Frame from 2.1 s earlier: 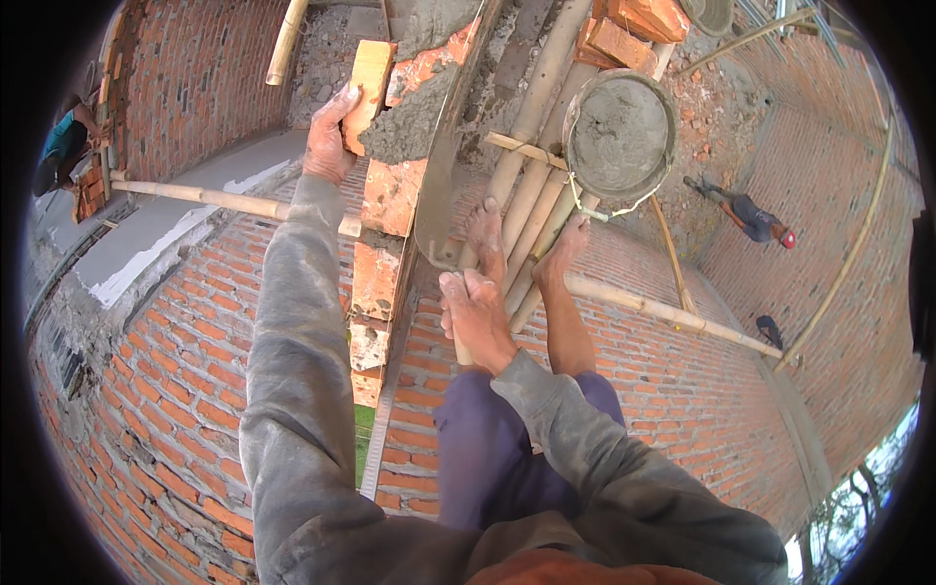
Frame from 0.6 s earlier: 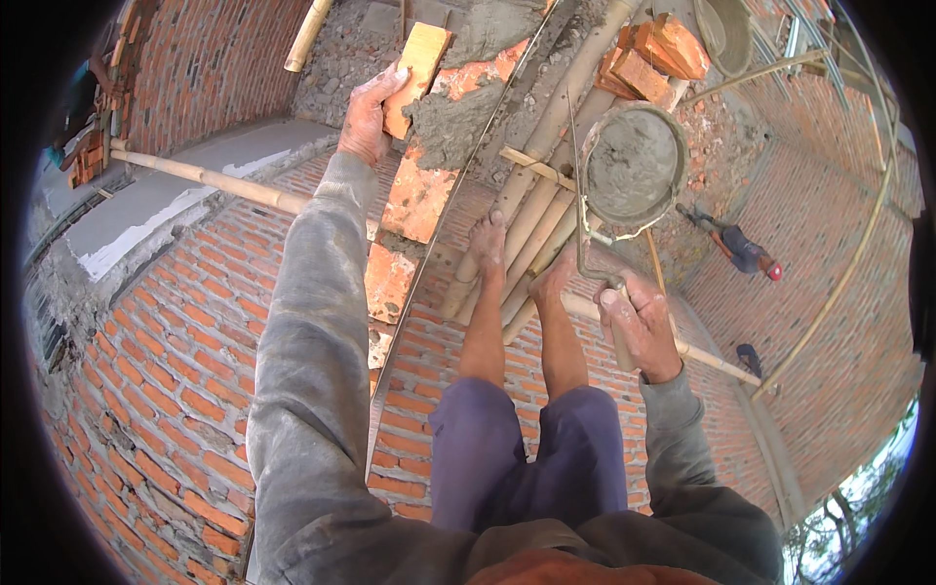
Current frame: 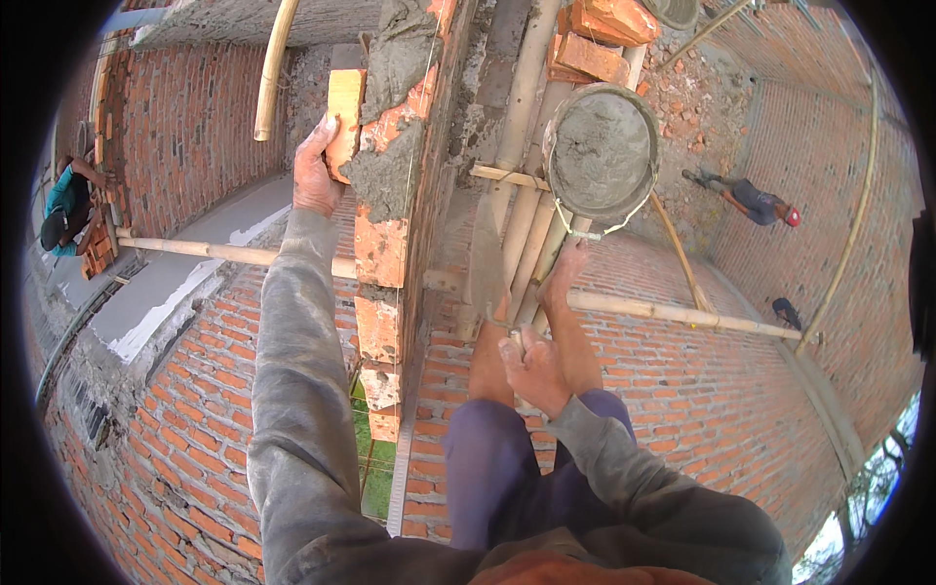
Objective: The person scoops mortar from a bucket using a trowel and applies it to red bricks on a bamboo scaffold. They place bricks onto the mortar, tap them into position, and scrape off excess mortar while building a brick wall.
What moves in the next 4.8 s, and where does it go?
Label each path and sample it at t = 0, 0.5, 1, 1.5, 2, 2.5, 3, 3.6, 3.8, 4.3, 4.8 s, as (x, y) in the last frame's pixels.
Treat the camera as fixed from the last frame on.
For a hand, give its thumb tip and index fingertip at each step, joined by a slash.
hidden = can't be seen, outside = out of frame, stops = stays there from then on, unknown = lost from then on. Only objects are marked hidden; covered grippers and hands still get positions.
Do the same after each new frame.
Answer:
steel trowel with wooden handle: (488, 285) (599, 191) (634, 210) (460, 138) (384, 83) outside (399, 164) (602, 177) (608, 201) (635, 218) (382, 217)
orange brick with mortar stain: (344, 120) (321, 104) (331, 97) (360, 18) (343, 50) (329, 77) (293, 288) (492, 381) (464, 385) (435, 416) (415, 457)
left hand: (327, 119)/(343, 106) (311, 105)/(321, 98) (317, 93)/(330, 87) (339, 11)/(357, 6) (343, 13)/(360, 9) (306, 81)/(321, 66) (268, 308)/(284, 278) (448, 384)/(476, 361) (425, 381)/(462, 358) (384, 429)/(416, 386) (379, 477)/(410, 431)
right hand: (508, 339)/(516, 334) (613, 211)/(620, 205) (641, 252)/(647, 250) (505, 208)/(518, 224) (445, 119)/(430, 142) outside (522, 201)/(502, 171) (627, 206)/(634, 202) (617, 216)/(628, 220) (647, 262)/(661, 266) (405, 269)/(409, 292)

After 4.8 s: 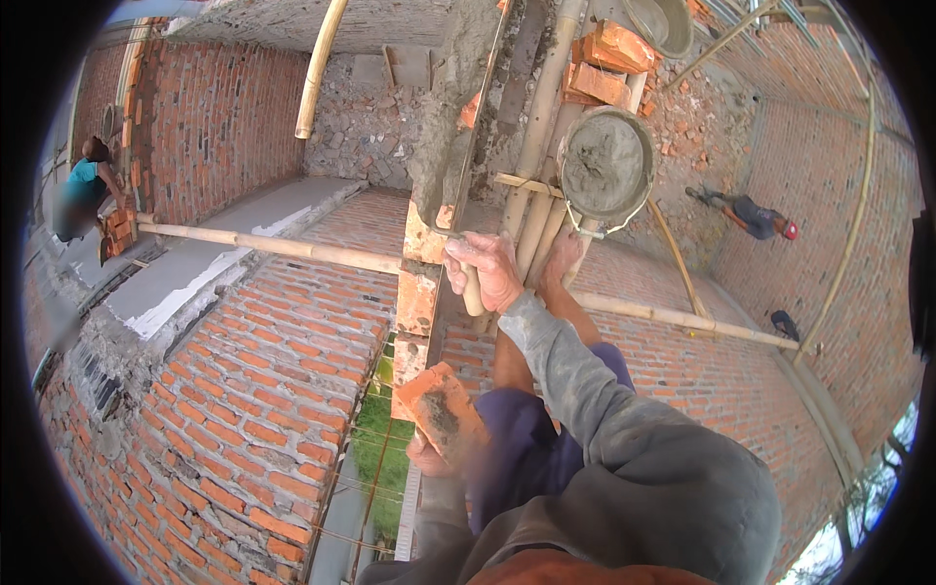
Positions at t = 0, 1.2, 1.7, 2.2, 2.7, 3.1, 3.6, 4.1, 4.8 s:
steel trowel with wooden handle: (436, 202) outside (645, 269) (646, 274) (630, 268) (643, 206) (552, 30) outside (534, 18)
orange brick with mortar stain: (443, 414) (462, 408) (430, 194) outside outside outside stops
left hand: (410, 429)/(438, 393) (425, 420)/(446, 390) (436, 200)/(398, 153) outside outside outside (464, 2)/outside (456, 7)/outside outside
right hand: (452, 243)/(453, 262) outside/(544, 11) (646, 303)/(642, 318) (641, 308)/(636, 317) (629, 309)/(627, 314) (646, 266)/(648, 265) (589, 108)/(589, 120) (502, 31)/(507, 53) (521, 79)/(530, 77)

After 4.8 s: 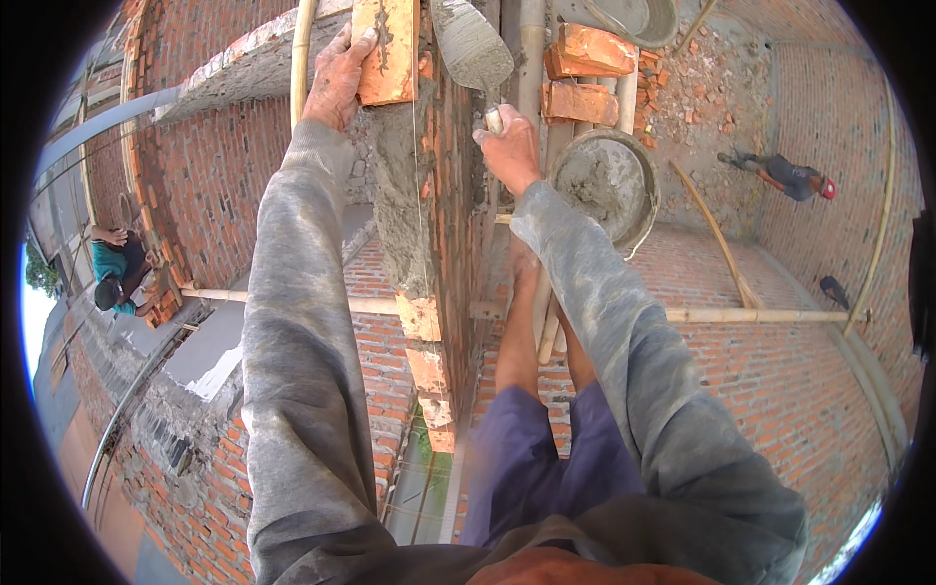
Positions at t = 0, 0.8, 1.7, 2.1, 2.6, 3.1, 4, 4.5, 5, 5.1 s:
steel trowel with wooden handle: (477, 56) (617, 219) (567, 198) (649, 237) (238, 75) (318, 68) (360, 299) (458, 313) (659, 228) (638, 219)
orange brick with mortar stain: (388, 50) (407, 46) (401, 45) (384, 55) stops
left hand: (375, 34)/(369, 17) (384, 31)/(376, 19) (376, 31)/(364, 16) (564, 281)/(565, 262) (616, 364)/(612, 346) (618, 333)/(612, 317) (612, 344)/(606, 329) (611, 361)/(603, 346) (583, 378)/(581, 367) (580, 373)/(579, 361)
right hand: (480, 133)/(491, 126) (600, 292)/(615, 280) (588, 263)/(593, 266) (652, 315)/(655, 301) (377, 41)/(350, 27) (321, 49)/(321, 40) (366, 266)/(364, 259) (550, 323)/(528, 305) (662, 298)/(670, 291) (657, 286)/(663, 281)

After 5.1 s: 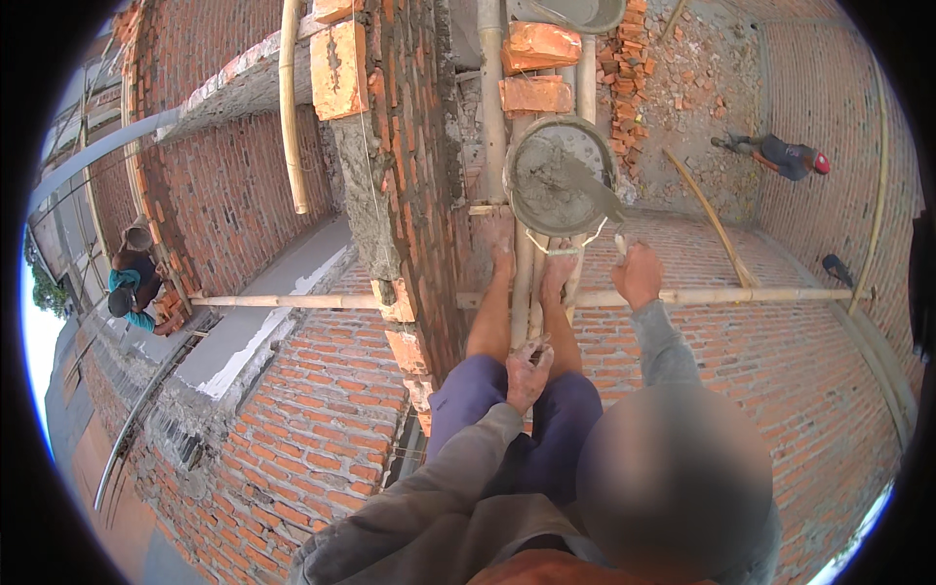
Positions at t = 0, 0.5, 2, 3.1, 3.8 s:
steel trowel with wooden handle: (597, 197) (596, 208) (580, 247) (528, 237) (421, 170)
red-orange brick: (544, 42) (544, 42) (342, 208) (352, 182) (353, 178)
left hand: (550, 349)/(548, 338) (535, 150)/(521, 138) (336, 194)/(307, 185) (347, 166)/(314, 161) (348, 162)/(315, 155)
right hand: (621, 261)/(628, 256) (598, 271)/(602, 263) (599, 305)/(604, 301) (545, 297)/(548, 288) (444, 236)/(449, 217)

